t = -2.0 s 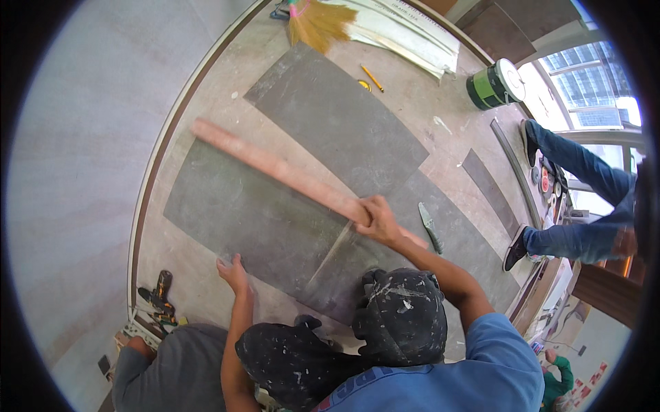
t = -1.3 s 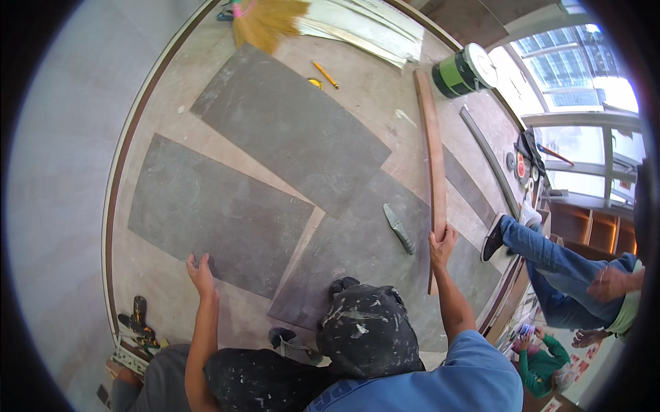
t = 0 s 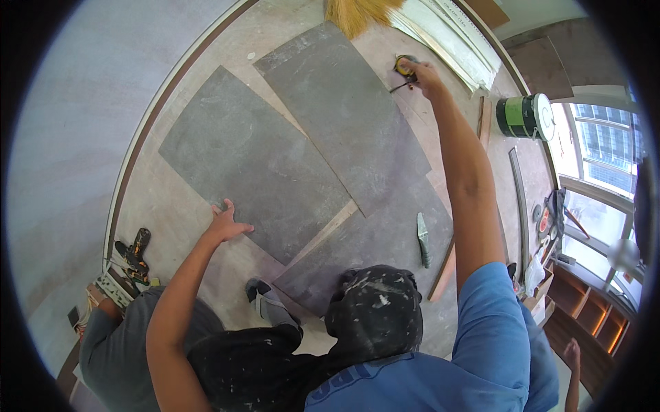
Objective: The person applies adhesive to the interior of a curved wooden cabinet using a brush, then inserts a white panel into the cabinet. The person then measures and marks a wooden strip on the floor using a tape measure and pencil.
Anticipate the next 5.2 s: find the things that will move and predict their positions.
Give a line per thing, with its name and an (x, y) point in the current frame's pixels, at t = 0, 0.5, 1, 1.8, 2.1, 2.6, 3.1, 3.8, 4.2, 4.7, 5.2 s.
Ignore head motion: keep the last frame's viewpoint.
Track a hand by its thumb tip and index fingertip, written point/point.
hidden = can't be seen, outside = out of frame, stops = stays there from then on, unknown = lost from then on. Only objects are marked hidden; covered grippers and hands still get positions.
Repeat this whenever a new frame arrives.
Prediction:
yellow and black tape measure: (405, 67) (340, 139) (248, 225) (302, 236) (333, 246) (307, 263) (311, 245) (314, 239) (309, 250) (317, 258) (269, 275)
grey tile with scuffed end: (342, 111) (342, 111) (350, 106) (374, 86) stops
left hand: (253, 230)/(223, 200) (290, 140)/(294, 143) (268, 205)/(267, 206) (305, 173)/(325, 176) (335, 208)/(334, 202) (337, 254)/(315, 216) (312, 226)/(311, 214) (305, 213)/(300, 202) (290, 209)/(300, 214) (311, 238)/(302, 229) (274, 257)/(275, 265)
right hand: (398, 60)/(408, 66) (358, 126)/(375, 130) (355, 212)/(338, 191) (332, 170)/(326, 167) (341, 204)/(337, 198) (317, 242)/(318, 234) (312, 223)/(311, 212) (314, 211)/(313, 195) (306, 237)/(311, 217) (314, 236)/(326, 229) (359, 95)/(362, 94)

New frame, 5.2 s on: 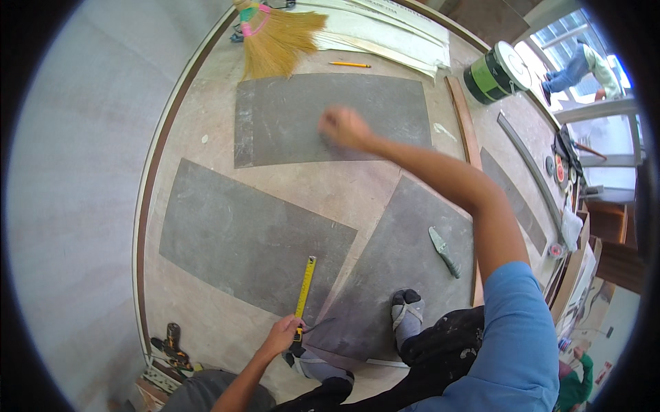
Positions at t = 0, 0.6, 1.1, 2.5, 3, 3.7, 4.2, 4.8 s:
yellow and black tape measure: (295, 340) (297, 336) (299, 328) (284, 316) (178, 363) (242, 317) (296, 289) (316, 284)
yellow pencil: (351, 64) (345, 57) (338, 229) (310, 221) (280, 228) (333, 182) (355, 178) (355, 176)
grey rectangular tile: (251, 237) (251, 237) (247, 239) (244, 249) (256, 259) (262, 238) (264, 235) (259, 235)
left hand: (298, 319)/(302, 326) (301, 315)/(303, 321) (299, 310)/(302, 318) (284, 292)/(293, 299) (143, 334)/(170, 339) (242, 289)/(253, 298) (304, 269)/(307, 280) (325, 267)/(326, 280)
right hand: (320, 134)/(324, 131) (361, 71)/(362, 69) (345, 247)/(347, 231) (307, 261)/(310, 248) (305, 288)/(284, 255) (335, 216)/(348, 201) (351, 198)/(357, 202) (343, 205)/(352, 199)

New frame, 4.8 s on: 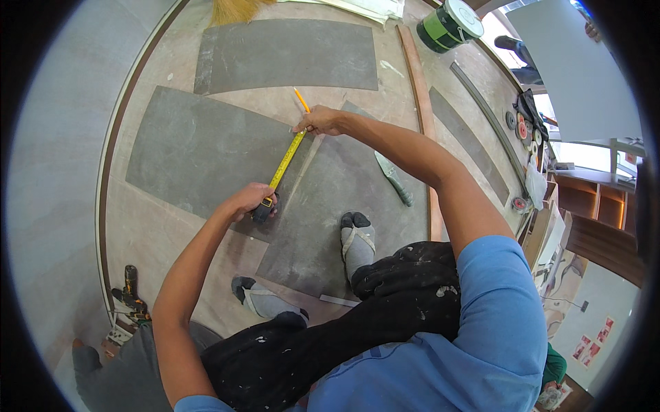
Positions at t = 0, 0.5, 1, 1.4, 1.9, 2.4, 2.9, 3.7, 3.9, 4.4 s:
yellow and black tape measure: (264, 208) (265, 214) (258, 255) (264, 247) (269, 243) (266, 266) (260, 261) (251, 264) (245, 264) (245, 267)
yellow pencil: (302, 101) (288, 107) (293, 101) (290, 96) (292, 120) (303, 114) (303, 107) (302, 108) (303, 104) (295, 105)
left hand: (273, 190)/(274, 203) (275, 194)/(274, 208) (267, 228)/(266, 242) (272, 225)/(274, 241) (274, 224)/(263, 233) (271, 240)/(272, 258) (267, 242)/(264, 251) (258, 243)/(261, 253) (254, 245)/(256, 256) (253, 248)/(254, 259)
right hand: (291, 130)/(301, 125) (287, 134)/(293, 132) (292, 124)/(299, 120) (292, 120)/(303, 115) (297, 139)/(305, 128) (305, 139)/(318, 127) (306, 130)/(317, 123) (301, 143)/(310, 130) (294, 136)/(308, 126) (299, 136)/(305, 125)

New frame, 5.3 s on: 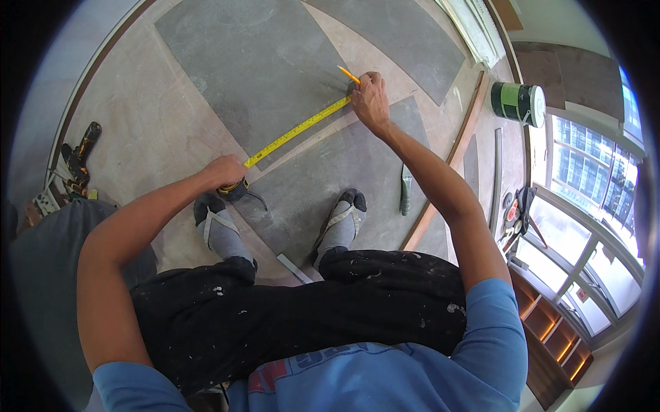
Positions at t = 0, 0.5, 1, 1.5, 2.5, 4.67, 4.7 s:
yellow and black tape measure: (233, 190) (236, 190) (231, 190) (232, 189) (218, 200) (209, 195) (210, 195)
yellow pencil: (350, 75) (367, 70) (380, 82) (371, 74) (357, 85) (351, 65) (351, 65)
left hand: (242, 170)/(233, 173) (242, 171)/(234, 174) (245, 169)/(239, 180) (245, 170)/(237, 180) (228, 175)/(226, 190) (225, 176)/(217, 189) (225, 175)/(218, 189)
right hand: (357, 89)/(359, 81) (357, 87)/(368, 87) (359, 102)/(372, 104) (353, 97)/(367, 97) (345, 104)/(355, 99) (334, 89)/(349, 86) (334, 88)/(348, 86)

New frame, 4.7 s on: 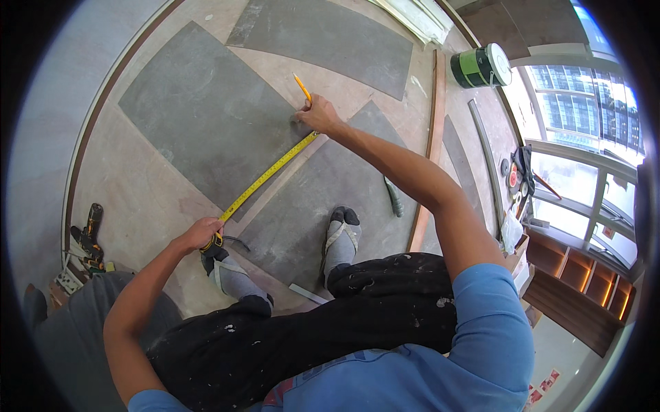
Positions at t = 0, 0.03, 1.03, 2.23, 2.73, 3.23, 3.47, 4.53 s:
yellow and black tape measure: (212, 243) (213, 244) (237, 257) (227, 244) (229, 243) (230, 241) (228, 233) (232, 229)
yellow pencil: (303, 88) (304, 88) (295, 84) (308, 66) (311, 64) (310, 65) (306, 63) (317, 86)
left hand: (222, 222)/(219, 236) (222, 222)/(219, 236) (238, 235)/(236, 246) (239, 222)/(236, 237) (239, 219)/(238, 234) (241, 217)/(238, 232) (238, 213)/(228, 222) (238, 211)/(240, 222)
right hand: (295, 114)/(308, 108) (295, 114)/(308, 108) (282, 114)/(297, 104) (305, 99)/(315, 88) (304, 97)/(314, 87) (304, 97)/(312, 88) (302, 95)/(310, 87) (326, 117)/(330, 103)

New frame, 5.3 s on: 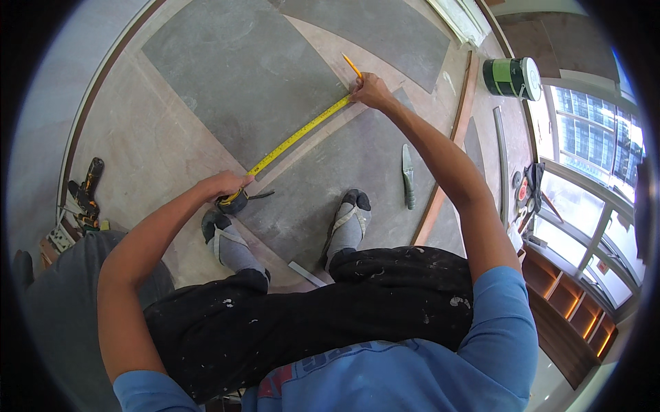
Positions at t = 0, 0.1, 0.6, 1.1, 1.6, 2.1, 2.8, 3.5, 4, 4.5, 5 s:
yellow and black tape measure: (232, 201) (234, 200) (241, 189) (242, 190) (243, 190) (245, 188) stops
yellow pencil: (353, 66) (351, 66) (350, 66) (351, 69) (362, 49) (340, 62) (285, 132) (288, 139) (287, 140) (288, 139) (306, 104)
left hand: (254, 178)/(238, 191) (256, 176)/(239, 191) (262, 166)/(239, 174) (260, 166)/(242, 175) (260, 167)/(242, 174) (261, 165)/(243, 173) stops
right hand: (350, 96)/(359, 89) (349, 97)/(358, 88) (351, 98)/(358, 87) (349, 97)/(358, 90) (358, 63)/(359, 69) (336, 65)/(321, 58) (272, 143)/(273, 140) (274, 150)/(282, 148) (274, 151)/(280, 149) (274, 150)/(281, 148) (283, 99)/(279, 100)

